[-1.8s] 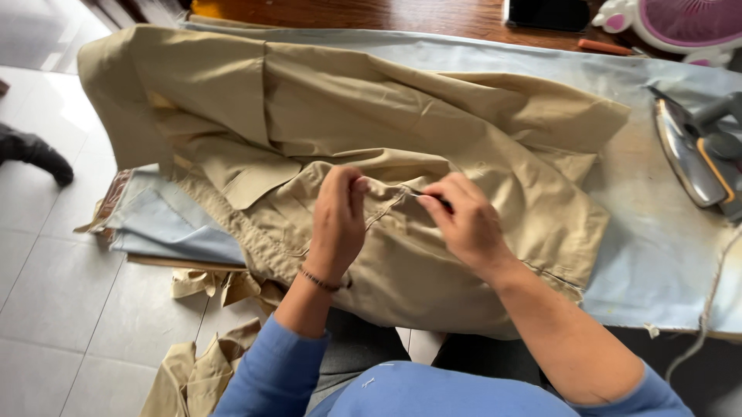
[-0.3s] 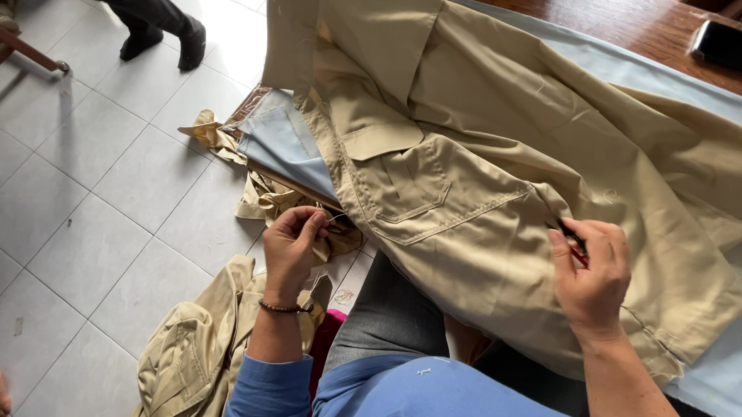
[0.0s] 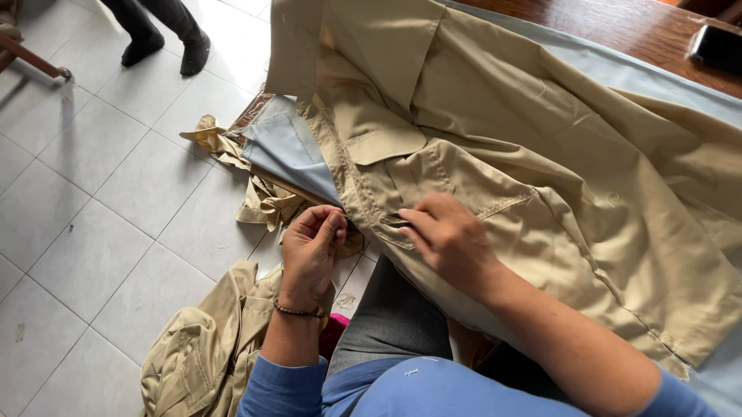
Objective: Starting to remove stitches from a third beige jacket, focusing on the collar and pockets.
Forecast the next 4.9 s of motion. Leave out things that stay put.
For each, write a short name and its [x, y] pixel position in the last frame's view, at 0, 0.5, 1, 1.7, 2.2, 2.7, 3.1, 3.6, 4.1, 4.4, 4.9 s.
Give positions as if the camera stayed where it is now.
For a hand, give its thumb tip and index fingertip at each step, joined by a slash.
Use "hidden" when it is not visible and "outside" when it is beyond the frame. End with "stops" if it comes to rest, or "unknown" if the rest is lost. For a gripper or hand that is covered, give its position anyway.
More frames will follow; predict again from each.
black thread snips: [403, 222] [374, 216] [415, 205] [431, 212] [433, 211] [433, 212] [404, 237] [397, 231] [404, 228] [398, 227] [399, 223]
left hand: [339, 220]/[340, 218] [351, 213]/[353, 213] [381, 232]/[356, 227] [393, 249]/[376, 239] [392, 240]/[391, 246] [390, 238]/[392, 245] [386, 239]/[389, 246] [387, 240]/[389, 246] [370, 238]/[372, 241] [380, 240]/[375, 239] [396, 235]/[385, 228]
right hand: [405, 232]/[404, 221] [380, 220]/[384, 217] [414, 219]/[417, 202] [433, 225]/[435, 206] [433, 223]/[436, 207] [434, 225]/[435, 208] [409, 248]/[411, 236] [403, 239]/[408, 233] [407, 237]/[413, 230] [404, 236]/[408, 228] [403, 233]/[408, 224]

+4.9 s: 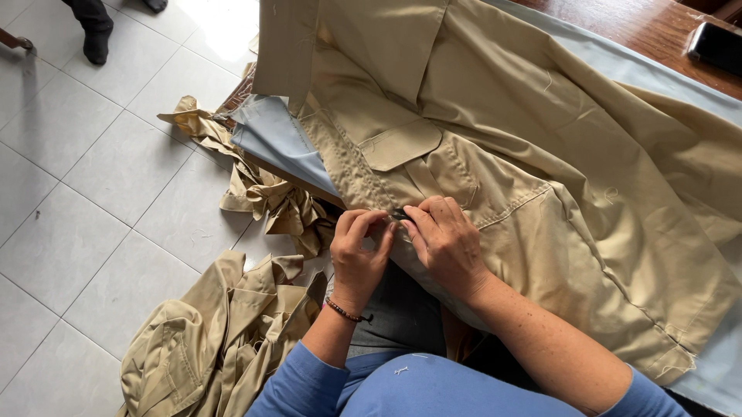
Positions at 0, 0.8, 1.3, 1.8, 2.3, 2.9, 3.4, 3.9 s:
black thread snips: [401, 214] [396, 214] [397, 219] [456, 240] [464, 234] [463, 231] [621, 281] hidden
left hand: [397, 227]/[386, 220] [392, 215]/[383, 221] [392, 215]/[382, 222] [354, 227]/[350, 227] [369, 147]/[366, 150] [341, 164]/[331, 155] [340, 158]/[333, 149] [435, 269]/[444, 262]
right hand: [404, 225]/[410, 216] [403, 225]/[407, 219] [401, 227]/[407, 222] [445, 247]/[447, 222] [456, 237]/[460, 222] [450, 241]/[460, 222] [595, 276]/[617, 269] unknown

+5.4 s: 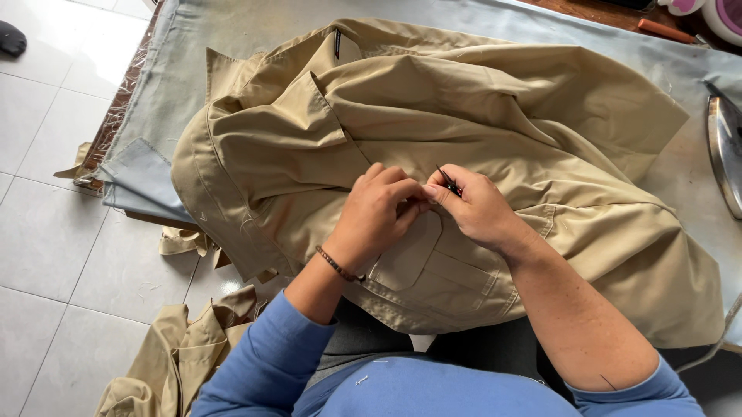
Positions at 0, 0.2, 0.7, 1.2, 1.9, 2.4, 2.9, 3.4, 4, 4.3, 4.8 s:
beige jacket: [446, 180] [449, 179] [448, 178] [448, 180] [428, 204] [433, 197] [438, 196] [437, 198] [438, 199] [436, 200] [434, 204]
black thread snips: [450, 183] [464, 192] [445, 208] [444, 209] [404, 259] [404, 253] [393, 259] [393, 256] [390, 255] [390, 257] [381, 276]
left hand: [423, 217]/[422, 206] [418, 201]/[418, 201] [426, 199]/[420, 199] [425, 200]/[416, 199] [378, 278]/[373, 272] [384, 264]/[377, 273] [384, 268]/[380, 273] [381, 265]/[379, 267] [377, 268]/[376, 272] [370, 272]/[368, 274] [364, 282]/[365, 286]
right hand: [428, 193]/[430, 201] [441, 200]/[440, 193] [432, 212]/[438, 214] [428, 213]/[436, 213] [410, 270]/[412, 253] [409, 267]/[412, 252] [405, 269]/[405, 258] [404, 266]/[407, 256] [401, 266]/[402, 256] [400, 267]/[402, 257] [394, 286]/[392, 275]

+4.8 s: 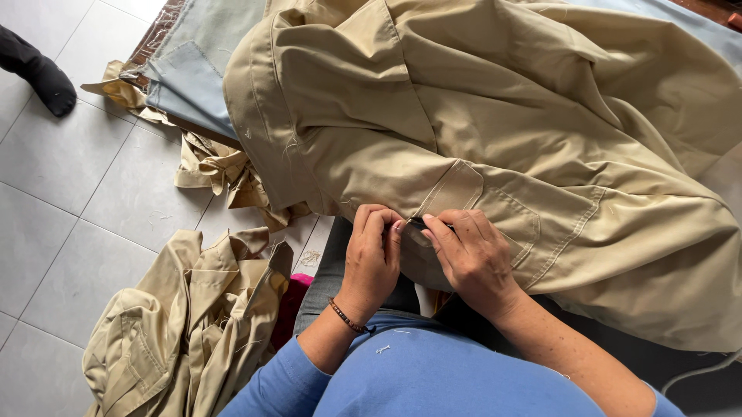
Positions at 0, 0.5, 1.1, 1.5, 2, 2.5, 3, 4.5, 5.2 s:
black thread snips: [419, 224] [440, 214] [441, 218] [451, 217] [422, 224] [469, 232] [469, 228] [352, 212] [360, 220]
left hand: [400, 227]/[399, 231] [421, 226]/[416, 217] [428, 223]/[419, 216] [422, 214]/[415, 217] [417, 220]/[409, 222] [349, 230]/[336, 230] [350, 213]/[345, 206] [321, 224]/[328, 233] [331, 222]/[330, 216]
right hand: [430, 236]/[431, 225] [450, 226]/[450, 216] [451, 231]/[453, 218] [452, 228]/[456, 216] [434, 236]/[434, 228] [448, 246]/[462, 218] [454, 229]/[459, 219] [367, 220]/[363, 217] [368, 232]/[367, 218]

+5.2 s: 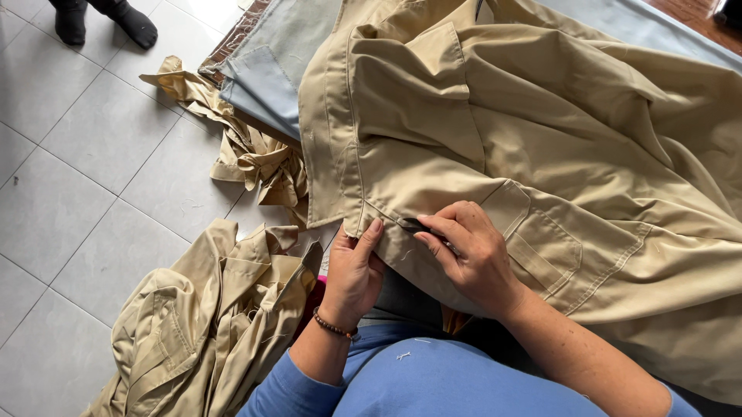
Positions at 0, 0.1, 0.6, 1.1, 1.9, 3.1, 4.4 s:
beige jacket: [533, 183] [532, 182] [538, 182] [538, 181] [533, 181] [549, 174] [548, 168]
black thread snips: [415, 226] [418, 226] [422, 226] [420, 228] [433, 210] [469, 170] [476, 239]
left hand: [379, 226]/[378, 220] [380, 226]/[379, 220] [385, 230]/[385, 224] [385, 234]/[384, 228] [326, 228]/[335, 218] [396, 181]/[389, 176] [382, 179]/[382, 181]
right hand: [422, 238]/[422, 225] [425, 240]/[425, 225] [432, 239]/[432, 227] [431, 238]/[430, 227] [401, 216]/[410, 187] [464, 181]/[453, 155] [437, 255]/[440, 244]

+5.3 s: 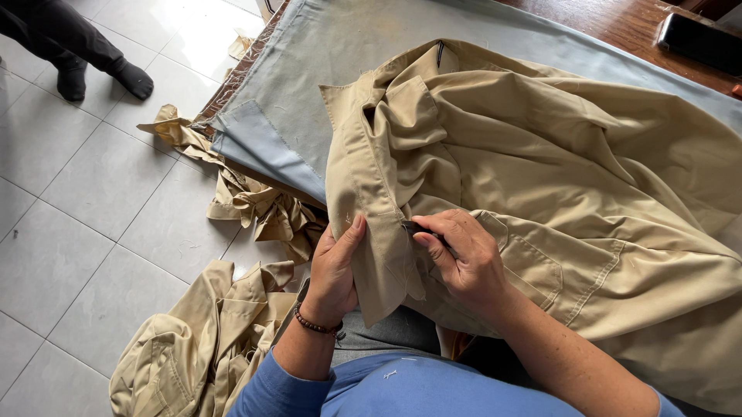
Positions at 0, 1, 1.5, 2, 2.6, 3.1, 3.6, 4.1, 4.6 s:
beige jacket: [516, 203] [516, 203] [516, 203] [518, 208] [547, 212] [556, 211] stops
black thread snips: [417, 228] [468, 198] [454, 182] [438, 271] [487, 296] [514, 313] [487, 295] [472, 296] [480, 295]
left hand: [363, 217]/[369, 221] [370, 225]/[369, 223] [392, 247]/[384, 237] [373, 257]/[379, 251] [390, 254]/[392, 249] [426, 271]/[421, 262] [438, 286]/[421, 266] [438, 288]/[422, 270] [444, 289]/[428, 271]
right hand: [417, 241]/[415, 224] [436, 200]/[433, 217] [426, 185]/[425, 200] [408, 280]/[425, 281] [447, 312]/[458, 287] [477, 333]/[483, 301] [480, 309]/[482, 282] [475, 309]/[474, 293] [482, 307]/[484, 291]

